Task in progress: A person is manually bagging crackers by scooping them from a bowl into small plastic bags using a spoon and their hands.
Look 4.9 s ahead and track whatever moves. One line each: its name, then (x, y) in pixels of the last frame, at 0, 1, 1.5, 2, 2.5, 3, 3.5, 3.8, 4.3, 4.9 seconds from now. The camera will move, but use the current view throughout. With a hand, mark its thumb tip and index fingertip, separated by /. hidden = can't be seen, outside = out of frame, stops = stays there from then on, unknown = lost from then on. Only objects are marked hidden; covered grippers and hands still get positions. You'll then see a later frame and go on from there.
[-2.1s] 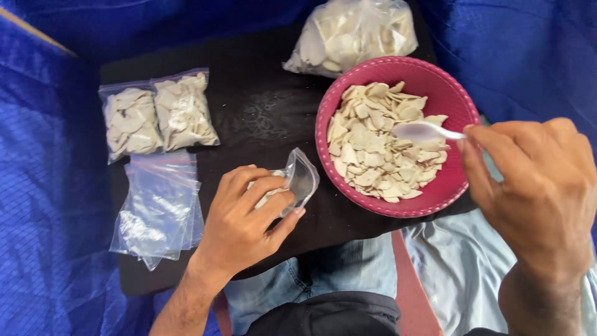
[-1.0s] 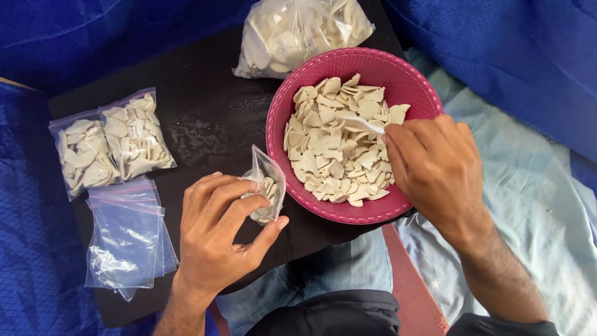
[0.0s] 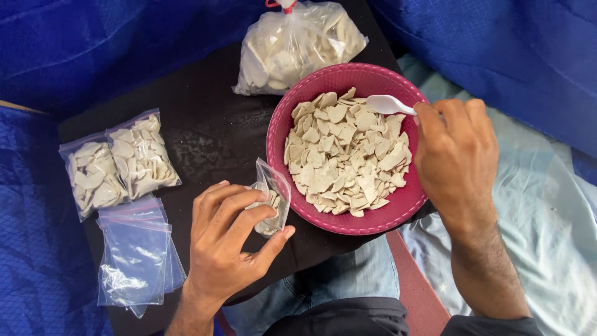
white plastic spoon: (394, 105) (375, 95) (350, 144) (377, 165) (343, 200) (353, 202) (278, 227) (280, 233) (280, 228) (260, 241)
small open zip bag partly filled with crackers: (270, 201) (273, 206) (267, 203) (265, 205) (265, 210) (261, 216) (250, 227) (250, 239) (273, 233) (261, 236)
left hand: (292, 224)/(271, 216) (296, 229)/(273, 219) (292, 228)/(269, 217) (289, 231)/(266, 224) (290, 243)/(267, 231) (292, 250)/(265, 235) (283, 260)/(267, 241) (261, 270)/(232, 221) (251, 258)/(254, 213) (232, 253)/(239, 238)
right hand: (421, 111)/(419, 106) (412, 110)/(405, 107) (380, 154)/(372, 143) (419, 175)/(413, 164) (376, 207)/(370, 198) (387, 200)/(378, 198) (303, 225)/(312, 231) (299, 234)/(297, 224) (312, 232)/(299, 221) (291, 246)/(281, 242)

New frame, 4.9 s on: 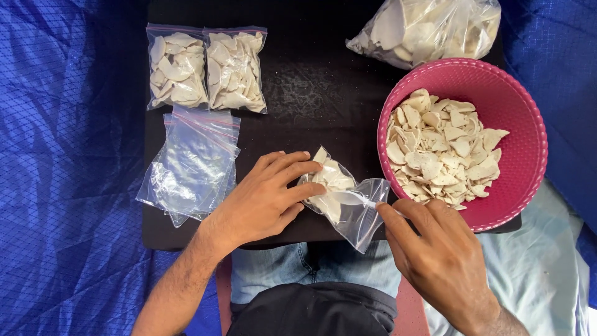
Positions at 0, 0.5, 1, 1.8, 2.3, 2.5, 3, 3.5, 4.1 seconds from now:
white plastic spoon: (356, 199) (359, 205) (479, 188) (470, 97) (454, 106) (451, 111) (479, 110) (385, 225) (361, 227)
small open zip bag partly filled with crackers: (341, 196) (340, 201) (344, 184) (359, 191) (356, 197) (355, 196) (350, 189) (334, 190) (328, 194)
left hand: (302, 202)/(321, 190) (301, 199)/(318, 190) (335, 224)/(334, 176) (369, 231)/(375, 169) (367, 241)/(381, 188) (367, 238)/(381, 198) (364, 224)/(359, 216) (351, 221)/(349, 231) (354, 236)/(335, 231)
right hand: (389, 214)/(382, 206) (394, 221)/(384, 211) (528, 208)/(525, 202) (510, 106)/(502, 105) (484, 110)/(478, 110) (469, 117)/(463, 112) (511, 116)/(504, 112) (420, 240)/(418, 224) (394, 246)/(385, 233)

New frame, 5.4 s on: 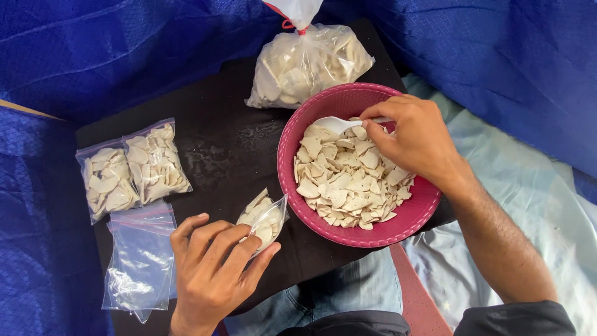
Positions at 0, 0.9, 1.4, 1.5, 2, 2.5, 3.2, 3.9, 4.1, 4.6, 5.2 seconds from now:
white plastic spoon: (347, 124) (352, 164) (346, 176) (343, 177) (328, 181) (341, 199) (298, 251) (277, 256) (279, 248) (284, 255) (346, 209)
small open zip bag partly filled with crackers: (263, 220) (253, 229) (252, 232) (252, 231) (253, 233) (251, 236) (253, 244) (245, 241) (247, 243) (248, 239) (247, 218)
left hand: (278, 240)/(255, 246) (270, 251)/(250, 257) (268, 253)/(248, 259) (270, 253)/(250, 260) (274, 257)/(252, 262) (271, 256)/(251, 263) (270, 267)/(269, 272) (272, 275)/(263, 261) (265, 273)/(256, 258) (269, 269)/(260, 257) (258, 238)/(229, 220)
right hand: (369, 123)/(362, 119) (382, 166)/(378, 160) (377, 175)/(371, 171) (370, 177)/(365, 173) (354, 178)/(351, 176) (367, 194)/(366, 193) (321, 251)/(338, 276) (316, 281)/(304, 269) (310, 262)/(301, 256) (318, 273)/(311, 266) (384, 218)/(373, 215)

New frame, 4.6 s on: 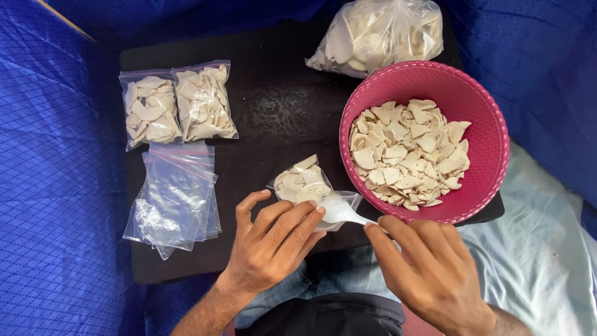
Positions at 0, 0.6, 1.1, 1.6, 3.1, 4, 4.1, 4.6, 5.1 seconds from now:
white plastic spoon: (346, 213) (412, 181) (448, 148) (411, 152) (340, 211) (332, 219) (344, 219) (392, 154) (400, 169)
small open zip bag partly filled with crackers: (309, 191) (314, 170) (320, 173) (318, 172) (304, 188) (303, 195) (305, 194) (311, 183) (311, 179)
left hand: (325, 225)/(320, 211) (319, 192)/(298, 166) (322, 196)/(306, 171) (324, 200)/(308, 176) (323, 232)/(314, 213) (324, 231)/(320, 215) (323, 232)/(317, 214) (318, 207)/(309, 191) (318, 202)/(308, 186)
right hand: (382, 235)/(373, 228) (453, 197)/(440, 192) (482, 158)/(484, 159) (440, 168)/(442, 162) (370, 220)/(373, 218) (355, 230)/(345, 224) (373, 235)/(370, 226) (419, 164)/(424, 162) (429, 175)/(431, 172)

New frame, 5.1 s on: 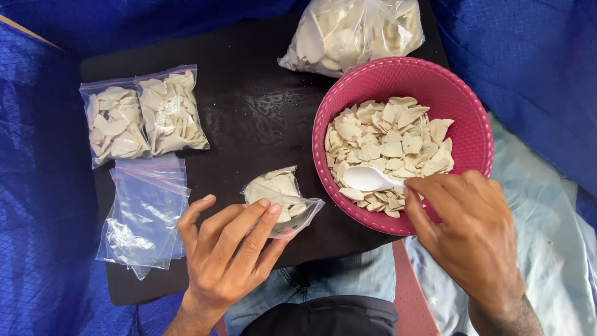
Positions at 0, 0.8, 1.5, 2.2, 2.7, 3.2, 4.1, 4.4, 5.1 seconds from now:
white plastic spoon: (377, 180) (376, 184) (261, 230) (263, 241) (385, 171) (369, 181) (275, 236) (263, 234) (383, 188)
small open zip bag partly filled with crackers: (279, 200) (280, 206) (260, 218) (248, 223) (261, 210) (280, 204) (255, 222) (247, 225) (267, 208)
left hand: (288, 224)/(275, 209) (293, 237)/(282, 219) (274, 251)/(264, 235) (257, 253)/(248, 238) (266, 229)/(260, 235) (290, 228)/(284, 226) (266, 254)/(258, 241) (259, 255)/(251, 242) (271, 230)/(267, 239)
right hand: (407, 187)/(409, 183) (406, 186)/(405, 181) (297, 257)/(296, 240) (294, 265)/(289, 248) (416, 180)/(420, 180) (398, 185)/(399, 185) (306, 254)/(309, 246) (294, 253)/(294, 239) (416, 199)/(418, 196)

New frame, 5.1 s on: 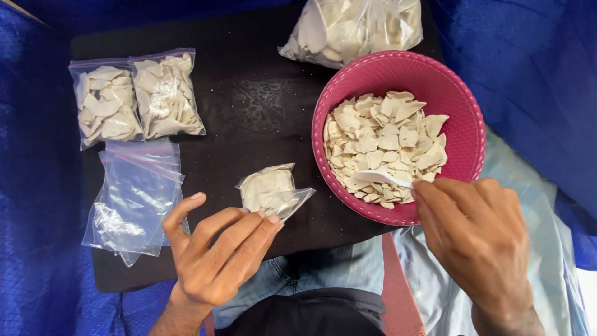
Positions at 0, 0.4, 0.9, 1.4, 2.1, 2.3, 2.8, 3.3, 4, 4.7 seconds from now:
white plastic spoon: (384, 177) (383, 175) (378, 177) (373, 173) (319, 226) (314, 244) (295, 216) (394, 175) (383, 180) (337, 230)
small open zip bag partly filled with crackers: (272, 192) (285, 189) (289, 190) (289, 193) (274, 205) (269, 204) (275, 204) (281, 186) (287, 187) (278, 195)
left hand: (275, 214)/(272, 223) (287, 210)/(283, 217) (294, 213)/(284, 213) (297, 221)/(287, 214) (293, 237)/(289, 228) (289, 239)/(289, 226) (295, 236)/(293, 226) (283, 202)/(275, 209) (291, 208)/(279, 205) (300, 230)/(294, 220)
right hand: (417, 189)/(418, 186) (418, 185)/(415, 185) (409, 179)/(410, 176) (404, 176)/(403, 174) (354, 234)/(363, 234) (345, 250)/(352, 247) (320, 226)/(333, 231) (425, 185)/(428, 179) (410, 182)/(416, 182) (375, 233)/(378, 223)

